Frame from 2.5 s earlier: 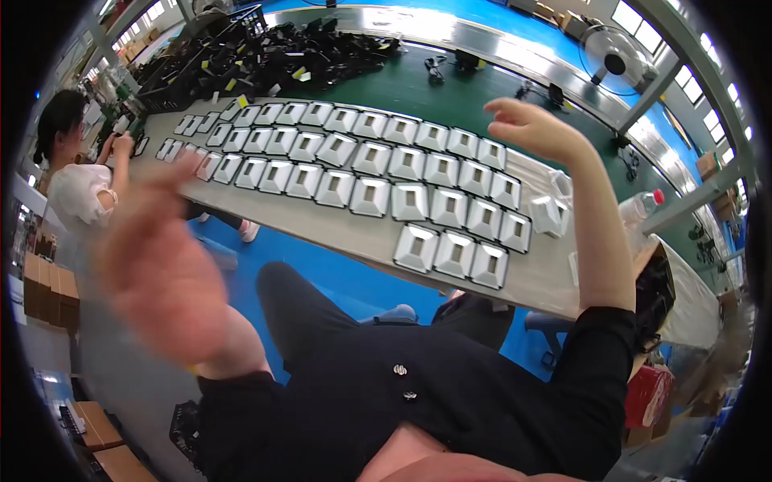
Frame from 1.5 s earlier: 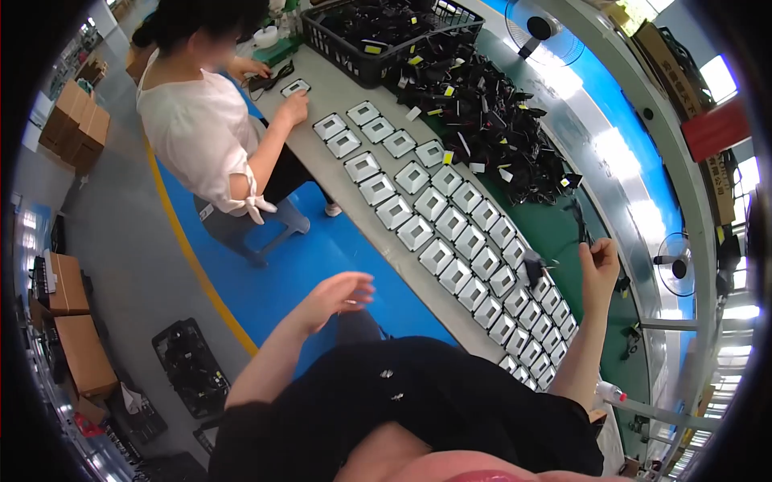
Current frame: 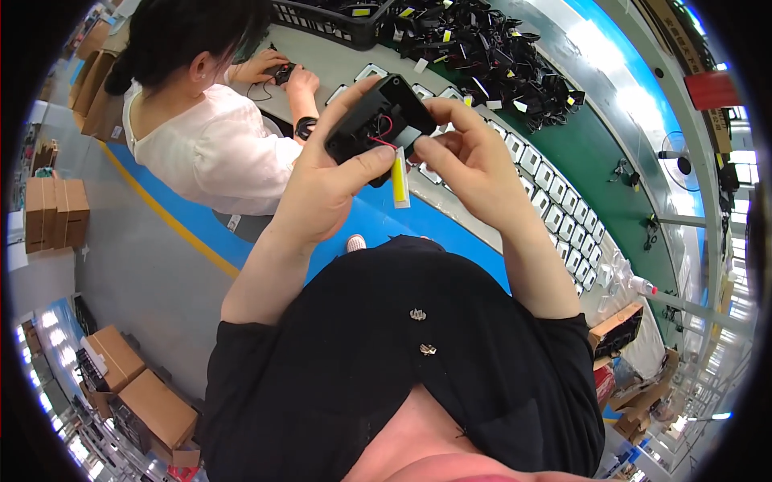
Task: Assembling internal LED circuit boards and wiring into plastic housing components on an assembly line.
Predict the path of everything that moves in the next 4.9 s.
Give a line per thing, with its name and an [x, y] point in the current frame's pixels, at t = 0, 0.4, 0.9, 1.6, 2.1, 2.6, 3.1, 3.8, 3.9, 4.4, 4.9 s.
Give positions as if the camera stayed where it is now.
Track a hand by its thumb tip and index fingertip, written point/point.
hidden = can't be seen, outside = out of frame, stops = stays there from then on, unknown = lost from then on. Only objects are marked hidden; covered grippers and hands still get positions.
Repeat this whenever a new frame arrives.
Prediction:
black lamp housing with wired LED board: [379, 127] [430, 134] [459, 149] [500, 193] [529, 184] [521, 199] [514, 205] [472, 113] [463, 104] [434, 119] [434, 146]
left hand: [390, 155]/[378, 88] [421, 120]/[421, 84] [454, 129]/[450, 88] [510, 200]/[497, 127] [525, 172]/[528, 124] [527, 186]/[530, 141] [480, 185]/[498, 116] [371, 58]/[453, 52] [363, 60]/[448, 49] [355, 89]/[424, 62] [371, 138]/[424, 87]
right hand: [423, 146]/[416, 115] [485, 86]/[482, 60] [519, 181]/[530, 168] [548, 231]/[567, 212] [564, 226]/[578, 218] [556, 238]/[572, 231] [500, 236]/[520, 223] [465, 162]/[472, 132] [456, 157]/[461, 127] [437, 167]/[431, 136] [441, 181]/[437, 154]

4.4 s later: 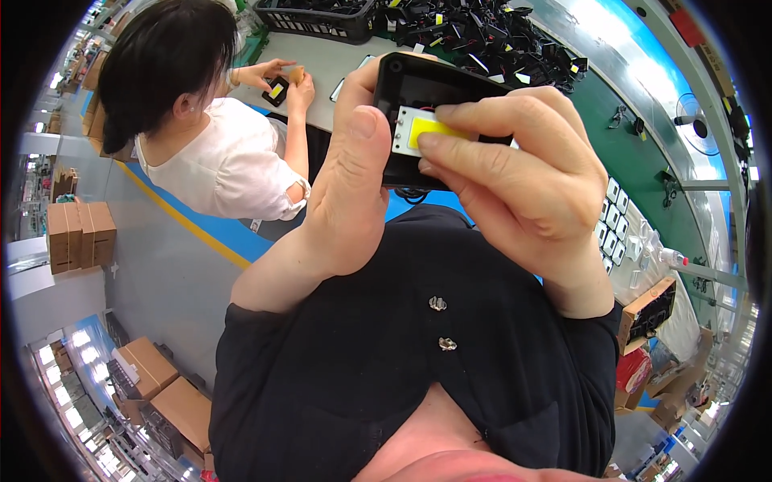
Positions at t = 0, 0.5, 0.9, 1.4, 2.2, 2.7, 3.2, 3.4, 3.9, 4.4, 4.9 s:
black lamp housing with wired LED board: [442, 123] [445, 149] [453, 173] [457, 180] [393, 138] [365, 143] [414, 166] [409, 163] [405, 116] outside hidden
left hand: [351, 104]/[423, 59] [376, 155]/[427, 86] [393, 184]/[437, 105] [396, 190]/[439, 113] [369, 174]/[378, 86] [340, 150]/[339, 93] [385, 175]/[371, 132] [395, 177]/[377, 135] [377, 119]/[368, 76] [318, 205]/[328, 170] [346, 176]/[355, 158]
right hand: [450, 170]/[441, 141] [456, 183]/[449, 158] [462, 203]/[461, 186] [469, 209]/[461, 192] [430, 177]/[400, 144] [414, 158]/[388, 137] [422, 170]/[403, 146] [416, 158]/[400, 144] [415, 102]/[405, 112] outside [514, 88]/[521, 83]

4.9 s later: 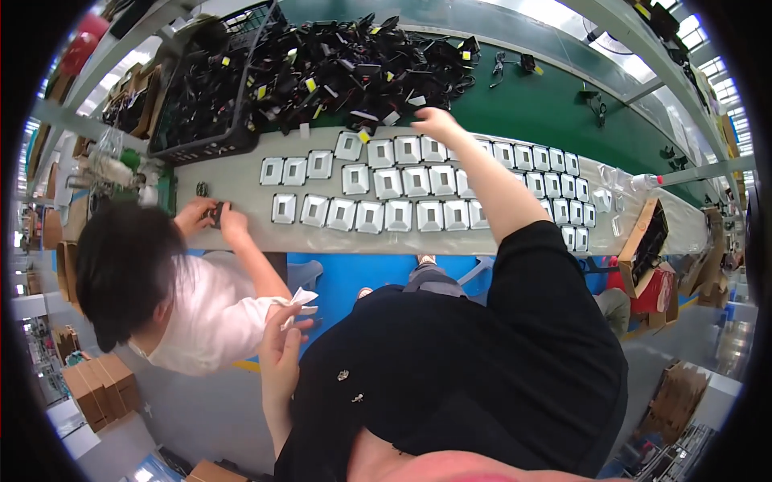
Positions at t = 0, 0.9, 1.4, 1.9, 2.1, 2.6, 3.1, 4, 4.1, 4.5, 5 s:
black lamp housing with wired LED board: [527, 63] [511, 62] [480, 45] [276, 299] [269, 348] [253, 401] [236, 409] [239, 409] [240, 412] [249, 423] [257, 430]
left hand: [295, 329]/[295, 306] [369, 262]/[364, 249] [365, 256]/[367, 246] [257, 290]/[294, 262] [263, 346]/[278, 308] [234, 409]/[226, 375] [238, 421]/[211, 388] [228, 421]/[201, 395] [230, 430]/[202, 399] [252, 467]/[210, 414] [265, 480]/[222, 423]
right hand: [412, 126]/[416, 114] [497, 104]/[504, 107] [495, 76]/[491, 67] [442, 306]/[407, 300] [366, 321]/[327, 275] [259, 407]/[192, 359] [244, 398]/[215, 414] [270, 416]/[233, 432] [270, 417]/[232, 435] [274, 430]/[235, 451] [279, 427]/[244, 444]

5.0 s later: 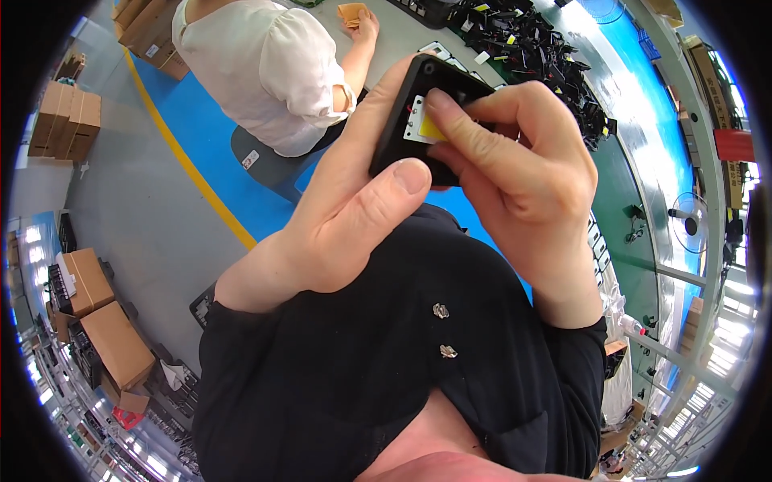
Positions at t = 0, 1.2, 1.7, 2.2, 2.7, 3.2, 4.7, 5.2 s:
black lamp housing with wired LED board: [432, 123] [435, 135] [432, 100] [497, 112] [507, 132] [493, 111] [484, 178] [475, 158]
left hand: [421, 163]/[425, 68] [404, 139]/[412, 71] [435, 103]/[427, 58] [485, 131]/[490, 58] [488, 139]/[486, 75] [471, 121]/[464, 42] [460, 180]/[465, 103] [446, 148]/[445, 84]
right hand: [455, 148]/[438, 103] [448, 136]/[443, 101] [451, 111]/[450, 95] [492, 99]/[483, 61] [509, 116]/[491, 79] [515, 132]/[548, 99] [493, 168]/[487, 90] [468, 136]/[463, 74]

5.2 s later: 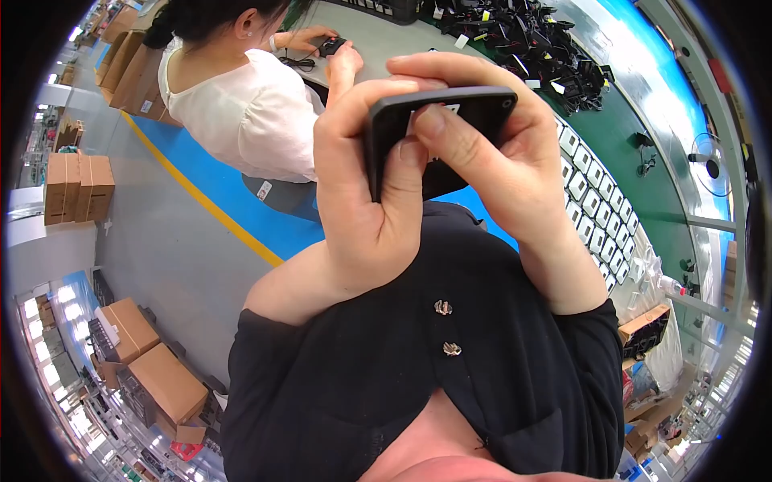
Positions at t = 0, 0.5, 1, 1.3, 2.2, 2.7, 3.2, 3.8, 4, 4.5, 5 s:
black lamp housing with wired LED board: [434, 141] [428, 130] [440, 112] [449, 107] [457, 88] [444, 96] [442, 87] [467, 120] [472, 111] [460, 31] hidden
left hand: [408, 139]/[387, 80] [424, 139]/[391, 77] [426, 120]/[400, 64] [433, 104]/[415, 57] [433, 94]/[422, 41] [447, 90]/[418, 51] [444, 112]/[421, 30] [451, 120]/[459, 86] [452, 107]/[452, 84] [416, 112]/[419, 97] [410, 122]/[418, 119]
right hand: [417, 122]/[400, 67] [405, 119]/[393, 67] [434, 89]/[415, 54] [441, 89]/[429, 47] [451, 72]/[437, 35] [439, 82]/[432, 39] [472, 52]/[431, 29] [494, 138]/[482, 93] [501, 128]/[503, 77] [482, 12]/[475, 19] [521, 45]/[519, 43]

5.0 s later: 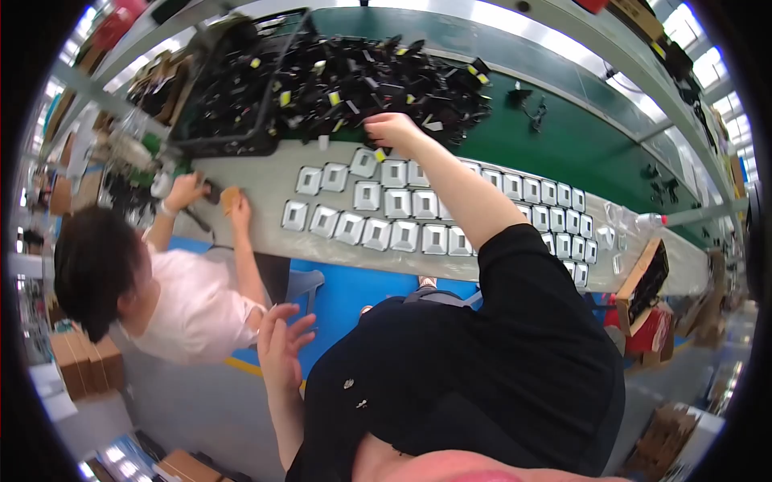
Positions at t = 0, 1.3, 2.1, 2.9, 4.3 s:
black lamp housing with wired LED board: [519, 96] [293, 210] [246, 348] [237, 390] [221, 420]
left hand: [280, 319]/[288, 306] [274, 229]/[333, 205] [242, 344]/[235, 311] [254, 367]/[238, 313] [254, 416]/[209, 362]
right hand: [369, 127]/[369, 122] [440, 244]/[432, 240] [273, 343]/[259, 303] [280, 377]/[248, 380] [272, 392]/[236, 401]

